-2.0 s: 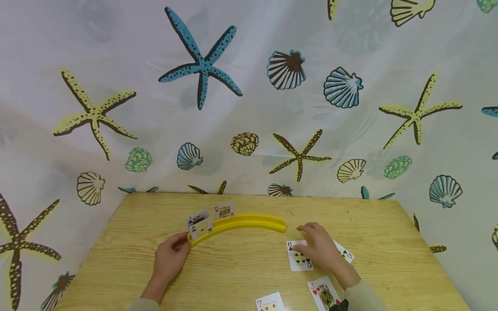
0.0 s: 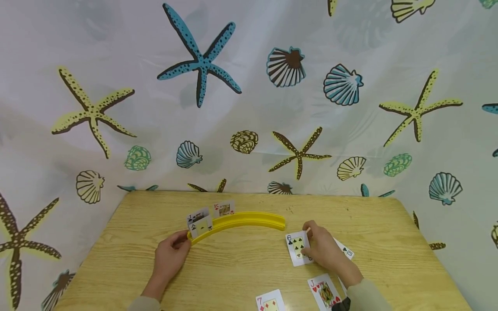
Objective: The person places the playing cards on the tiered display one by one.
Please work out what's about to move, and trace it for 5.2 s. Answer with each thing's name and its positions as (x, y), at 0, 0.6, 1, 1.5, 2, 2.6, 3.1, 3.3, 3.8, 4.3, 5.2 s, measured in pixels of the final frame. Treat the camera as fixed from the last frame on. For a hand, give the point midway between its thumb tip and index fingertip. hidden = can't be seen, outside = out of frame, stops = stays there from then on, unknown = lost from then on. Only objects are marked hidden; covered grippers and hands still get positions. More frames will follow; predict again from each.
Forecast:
six of clubs playing card: (300, 248) (289, 237) (279, 232) (268, 227) (254, 223) (241, 221) (235, 219) (232, 217) (228, 217) stops
right hand: (283, 230) (278, 219) (269, 215) (259, 213) (247, 211) (235, 210) (229, 207) (227, 206) (222, 206) stops

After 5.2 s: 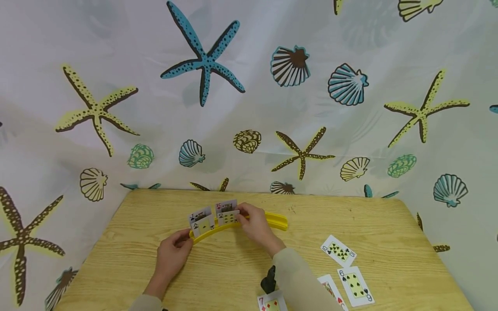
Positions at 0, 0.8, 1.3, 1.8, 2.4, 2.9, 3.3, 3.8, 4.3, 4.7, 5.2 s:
right hand: (224, 208) (225, 207) (230, 209) (241, 229) (250, 262) (256, 282) (257, 284) (258, 284) (259, 284) stops

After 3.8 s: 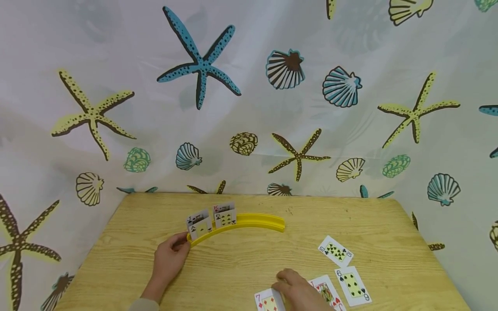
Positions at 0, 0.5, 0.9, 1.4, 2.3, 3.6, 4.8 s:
seven of diamonds playing card: (269, 304) (269, 303) (269, 303) (269, 302) (265, 266) (259, 230) (251, 214)
right hand: (256, 286) (257, 285) (257, 285) (257, 282) (258, 243) (252, 215) (245, 202)

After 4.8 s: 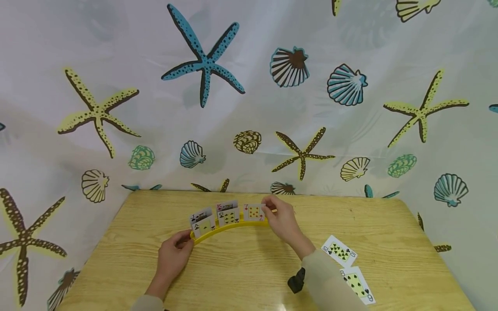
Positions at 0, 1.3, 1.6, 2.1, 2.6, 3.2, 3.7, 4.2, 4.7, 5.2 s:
right hand: (248, 201) (244, 197) (244, 197) (244, 196) (245, 197) (261, 203) (285, 215) (301, 223) (312, 234) (315, 238)

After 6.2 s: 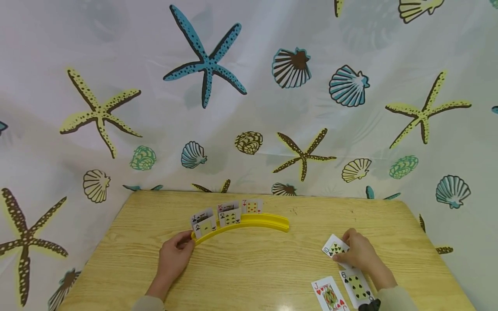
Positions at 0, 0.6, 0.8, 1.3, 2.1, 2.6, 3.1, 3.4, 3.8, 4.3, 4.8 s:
ten of clubs playing card: (338, 249) (330, 234) (327, 231) (312, 223) (287, 217) (271, 216) (259, 214) (257, 214) (254, 215) stops
right hand: (316, 237) (313, 222) (310, 219) (299, 214) (278, 210) (262, 209) (252, 209) (249, 209) stops

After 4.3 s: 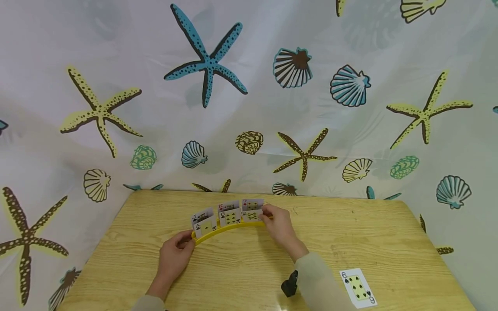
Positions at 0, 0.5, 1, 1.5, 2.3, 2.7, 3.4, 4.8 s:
right hand: (245, 208) (246, 210) (247, 212) (248, 211) (266, 213) (288, 221) (315, 241) (329, 263)

